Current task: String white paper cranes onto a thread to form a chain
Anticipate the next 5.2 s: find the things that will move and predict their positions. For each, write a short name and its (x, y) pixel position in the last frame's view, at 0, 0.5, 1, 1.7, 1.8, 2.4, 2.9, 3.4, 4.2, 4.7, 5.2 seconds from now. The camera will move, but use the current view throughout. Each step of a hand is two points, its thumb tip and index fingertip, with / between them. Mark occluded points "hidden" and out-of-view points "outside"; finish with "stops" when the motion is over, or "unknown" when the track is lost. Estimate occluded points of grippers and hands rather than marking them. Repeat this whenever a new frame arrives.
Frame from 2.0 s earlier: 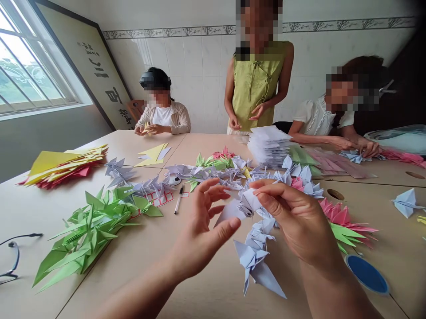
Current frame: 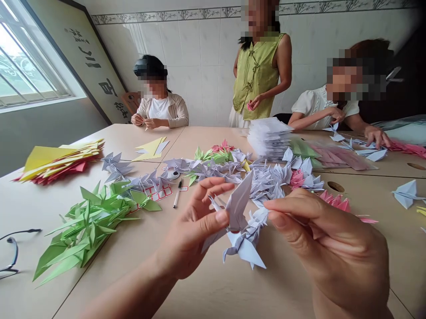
white paper crane: (233, 213) (238, 217) (244, 212) (244, 220) (241, 222) (233, 220) (240, 208) (239, 210) (239, 194) (235, 191) (233, 189)
white thread: hidden hidden (267, 231) (261, 238) (261, 240) (258, 242) (267, 230) (276, 219) (279, 212) stops
left hand: (231, 214)/(224, 185) (236, 249)/(211, 181) (229, 220)/(231, 186) (241, 236)/(240, 204) (244, 237)/(244, 222) (241, 227)/(227, 226) (225, 210)/(227, 188) (217, 215)/(217, 181) (199, 192)/(200, 171) (191, 184)/(186, 167) (188, 180)/(185, 165)
right hand: (267, 214)/(263, 209) (253, 204)/(254, 224) (266, 199)/(258, 217) (258, 207)/(259, 233) (255, 211)/(258, 236) (253, 213)/(262, 240) (262, 196)/(259, 217) (272, 182)/(275, 208) (278, 176)/(291, 201) (278, 178)/(287, 198) (278, 178)/(289, 196)

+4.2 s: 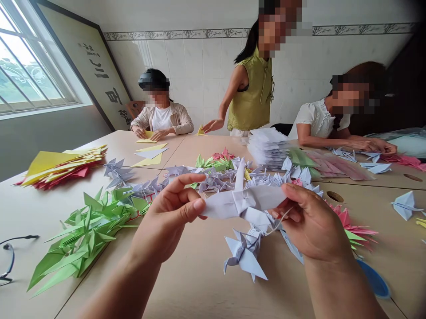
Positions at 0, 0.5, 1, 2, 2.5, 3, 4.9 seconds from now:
white paper crane: (243, 202) (238, 199) (237, 197) (217, 190) (214, 186) (196, 201) (194, 210)
bunch of strung white paper cranes: (248, 250) (248, 250) (248, 250) (248, 250) (248, 250) (248, 250) outside
white thread: (281, 220) (280, 220) (279, 220) hidden hidden (276, 216) (338, 313)
left hand: (206, 199)/(206, 179) (199, 192)/(193, 175) (196, 188)/(192, 173) (196, 175)/(203, 177) (197, 176)/(200, 176) (193, 191)/(190, 193) (222, 240)/(221, 241)
right hand: (279, 185)/(292, 210) (279, 188)/(288, 207) (279, 187)/(290, 205) (248, 199)/(239, 211) (247, 198)/(238, 210) (274, 202)/(261, 216) (330, 275)/(318, 261)

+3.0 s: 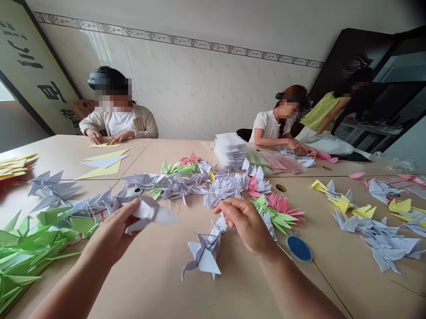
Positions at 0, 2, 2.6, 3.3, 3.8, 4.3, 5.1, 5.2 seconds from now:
bunch of strung white paper cranes: (206, 251) outside (169, 308) (165, 239) (165, 235) (159, 243) stops
white paper crane: hidden (180, 257) (188, 274) (180, 220) (181, 210) (180, 213) (179, 218) (179, 218)
white thread: (222, 215) (269, 289) (207, 277) (183, 203) hidden hidden hidden hidden
left hand: (146, 202)/(142, 204) (172, 249)/(173, 250) (182, 255)/(177, 257) (163, 201)/(168, 201) (175, 210)/(173, 205) (177, 221)/(183, 201) (181, 226)/(175, 222) (181, 225)/(173, 222)
right hand: (219, 203)/(211, 217) (264, 258)/(259, 247) (198, 231)/(191, 226) (193, 203)/(193, 202) (186, 205)/(187, 199) (191, 200)/(193, 210) (188, 203)/(191, 214) (188, 203)/(192, 214)

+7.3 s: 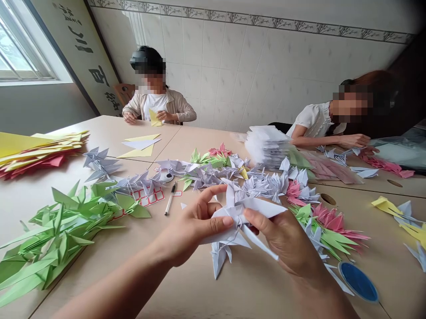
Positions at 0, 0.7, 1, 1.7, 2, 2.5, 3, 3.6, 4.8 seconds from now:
white paper crane: (241, 215) (238, 216) (238, 215) (238, 220) (236, 221) (232, 238) (238, 220) (233, 205) (235, 211)
white thread: hidden (228, 249) (229, 250) (231, 249) (231, 251) hidden hidden (226, 236) hidden
left hand: (236, 220)/(231, 192) (239, 222)/(233, 191) (240, 224)/(233, 196) (235, 209)/(231, 206) (234, 210)/(227, 201) (222, 202)/(223, 205) (218, 192)/(222, 193) (232, 206)/(231, 215) (234, 213)/(232, 235)
right hand: (243, 208)/(246, 224) (238, 209)/(243, 226) (251, 199)/(258, 224) (239, 206)/(249, 225) (238, 207)/(247, 227) (235, 216)/(237, 232) (243, 200)/(248, 217) (242, 198)/(239, 210) (238, 213)/(239, 235)

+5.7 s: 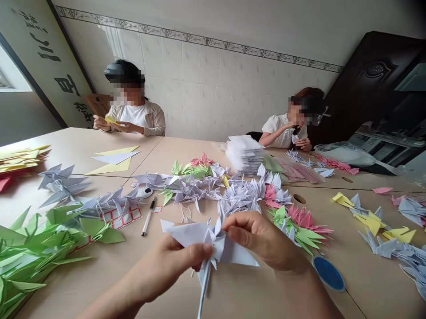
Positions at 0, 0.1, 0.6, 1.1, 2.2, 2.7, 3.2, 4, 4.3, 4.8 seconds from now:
white paper crane: (212, 243) (212, 243) (210, 244) (210, 243) (214, 234) (213, 231) (215, 233) (216, 213) (225, 206) (228, 204)
white thread: hidden hidden hidden hidden hidden hidden hidden hidden (210, 221) (203, 215)
left hand: (211, 242)/(200, 260) (215, 246)/(201, 264) (211, 229)/(201, 256) (212, 229)/(201, 253) (211, 230)/(204, 243) (203, 223)/(196, 251) (196, 214)/(198, 235) (188, 204)/(202, 216) (212, 228)/(212, 224) (209, 223)/(209, 237)
right hand: (229, 227)/(220, 239) (221, 234)/(223, 247) (214, 230)/(222, 249) (214, 238)/(220, 246) (218, 224)/(222, 243) (216, 236)/(222, 254) (221, 227)/(232, 250) (227, 220)/(229, 241) (233, 211)/(235, 231) (234, 207)/(235, 226)

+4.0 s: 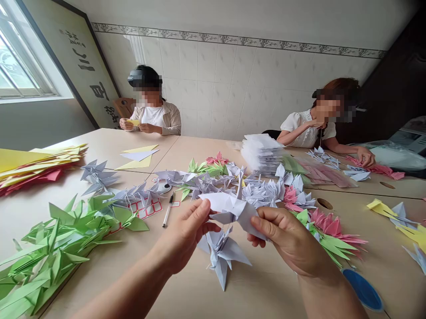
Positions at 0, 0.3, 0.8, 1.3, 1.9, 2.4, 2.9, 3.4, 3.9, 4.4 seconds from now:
bunch of strung white paper cranes: (222, 253) (222, 253) (222, 253) (222, 253) (222, 253) (231, 285) (229, 255) (227, 239) stops
white paper crane: (235, 210) (244, 204) (247, 202) (246, 207) outside (233, 286) stops
white thread: hidden (229, 217) (222, 211) (219, 240) outside outside stops
left hand: (211, 199)/(222, 211) (232, 223)/(232, 220) (229, 219)/(228, 233) (217, 255)/(233, 280) outside (213, 275)/(212, 268) (217, 244)/(216, 231) (217, 245)/(217, 251) (216, 245)/(220, 250) (213, 245)/(220, 248)
right hand: (249, 217)/(250, 238) (255, 209)/(256, 228) (255, 205)/(256, 225) (262, 215)/(257, 225) outside (252, 289)/(242, 268) (238, 242)/(232, 247) (240, 238)/(237, 241) (241, 240)/(242, 257) (241, 242)/(238, 250)

